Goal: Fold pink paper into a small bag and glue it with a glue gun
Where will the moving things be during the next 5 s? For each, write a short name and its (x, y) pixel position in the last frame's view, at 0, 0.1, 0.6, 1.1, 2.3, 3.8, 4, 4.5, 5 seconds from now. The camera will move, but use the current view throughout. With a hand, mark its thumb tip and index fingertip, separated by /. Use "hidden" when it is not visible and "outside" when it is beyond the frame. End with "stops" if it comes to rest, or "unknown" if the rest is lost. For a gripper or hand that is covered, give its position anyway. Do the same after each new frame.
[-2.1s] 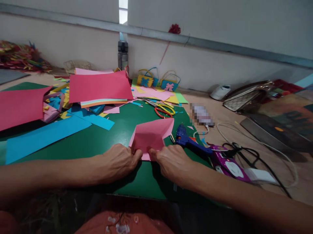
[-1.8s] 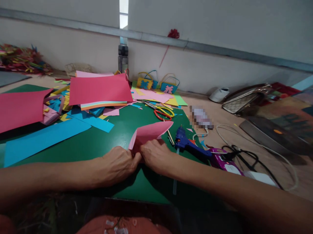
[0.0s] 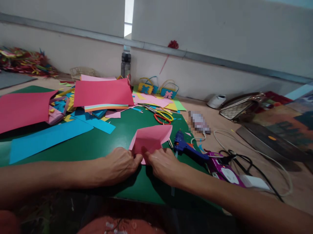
folded pink paper: (150, 140) (150, 140) (150, 141) (149, 143) (147, 141) (144, 131) (145, 133) (138, 129) (147, 132)
left hand: (131, 163)/(137, 157) (130, 164)/(137, 158) (129, 161)/(135, 159) (132, 160)/(134, 159) (140, 170)/(142, 162) (145, 163)/(143, 152) (146, 162)/(142, 153) (140, 154)/(139, 153) (140, 142)/(142, 145)
right hand: (154, 162)/(147, 159) (155, 163)/(148, 160) (157, 166)/(146, 155) (170, 158)/(173, 163) (164, 168)/(153, 158) (163, 156)/(160, 161) (163, 156)/(160, 160) (163, 153)/(160, 158) (166, 141)/(164, 144)

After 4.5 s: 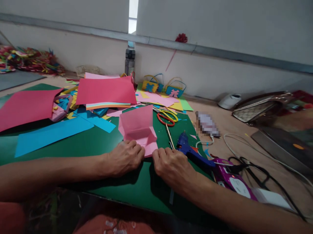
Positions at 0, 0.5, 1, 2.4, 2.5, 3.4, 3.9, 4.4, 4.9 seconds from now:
folded pink paper: (138, 129) (147, 133) (141, 143) (139, 144) (140, 145) (140, 145) (140, 151) (144, 144) (141, 129)
left hand: (139, 155)/(139, 154) (139, 143)/(141, 146) (141, 136)/(142, 136) (143, 151)/(150, 150) (142, 150)/(151, 146) unknown
right hand: (164, 157)/(160, 161) (166, 144)/(165, 146) (167, 144)/(169, 146) (160, 145)/(155, 134) (160, 145)/(154, 133) (157, 142)/(152, 129) (157, 143)/(151, 130) (160, 144)/(155, 128) (169, 155)/(163, 148)

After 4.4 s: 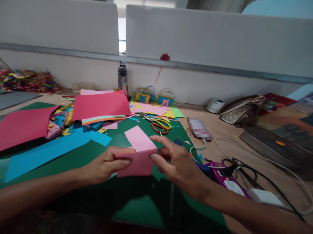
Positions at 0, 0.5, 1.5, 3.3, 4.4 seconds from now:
folded pink paper: (137, 154) (136, 139) (136, 146) (143, 145) (141, 143)
left hand: (133, 159)/(140, 164) (134, 166)/(141, 159) (133, 186)/(128, 165) (145, 183)/(139, 161) (141, 187)/(135, 167)
right hand: (153, 153)/(147, 138) (163, 163)/(157, 156) (153, 170)/(146, 162) (154, 163)/(149, 155) (151, 171)/(141, 162)

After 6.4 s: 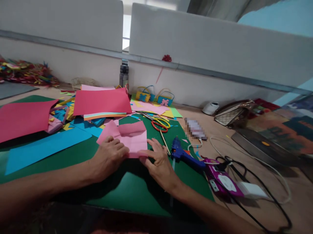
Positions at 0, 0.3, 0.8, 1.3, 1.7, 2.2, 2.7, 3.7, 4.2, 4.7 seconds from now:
folded pink paper: (126, 138) (132, 141) (134, 142) (135, 144) (136, 144) (136, 143) (135, 142) (139, 144) stops
left hand: (127, 151)/(126, 152) (127, 153)/(127, 158) (128, 166)/(136, 162) (135, 182)/(132, 168) (137, 185)/(135, 167) (137, 184)/(134, 168) (135, 165)/(134, 167) (135, 178)/(134, 172) stops
right hand: (141, 157)/(136, 154) (145, 161)/(139, 147) (141, 157)/(138, 141) (143, 158)/(140, 143) (149, 162)/(145, 162) (150, 173)/(146, 172) (146, 165)/(146, 171) (143, 165)/(143, 170) (143, 161)/(145, 168) (142, 160)/(144, 166)

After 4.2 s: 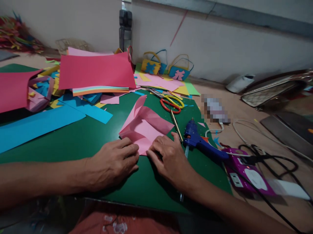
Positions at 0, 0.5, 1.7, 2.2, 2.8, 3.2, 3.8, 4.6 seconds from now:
left hand: (138, 165)/(136, 160) (139, 165)/(136, 160) (141, 173)/(141, 158) (140, 170)/(141, 158) (139, 169)/(138, 160) (138, 170)/(138, 161) (138, 169)/(138, 161) (139, 172)/(140, 160)
right hand: (149, 148)/(151, 155) (148, 147)/(150, 154) (160, 145)/(156, 149) (154, 162)/(146, 153) (153, 162)/(146, 154) (151, 169)/(145, 160) (161, 173)/(154, 166) (153, 164)/(145, 156)

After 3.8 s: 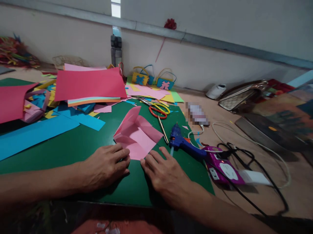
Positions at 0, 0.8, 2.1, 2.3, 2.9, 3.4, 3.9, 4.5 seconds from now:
folded pink paper: (136, 135) (136, 133) (138, 132) (138, 129) (140, 128) stops
left hand: (129, 170)/(129, 163) (130, 173)/(131, 162) (124, 149)/(122, 150) (119, 141)/(122, 144) (133, 162)/(132, 157) (137, 154)/(130, 150) (132, 146)/(127, 153) (130, 147)/(137, 137)
right hand: (150, 173)/(144, 166) (142, 165)/(135, 158) (153, 146)/(145, 142) (150, 149)/(139, 137) (146, 150)/(138, 142) (142, 154)/(138, 154) (147, 148)/(141, 149) (148, 153)/(138, 148)

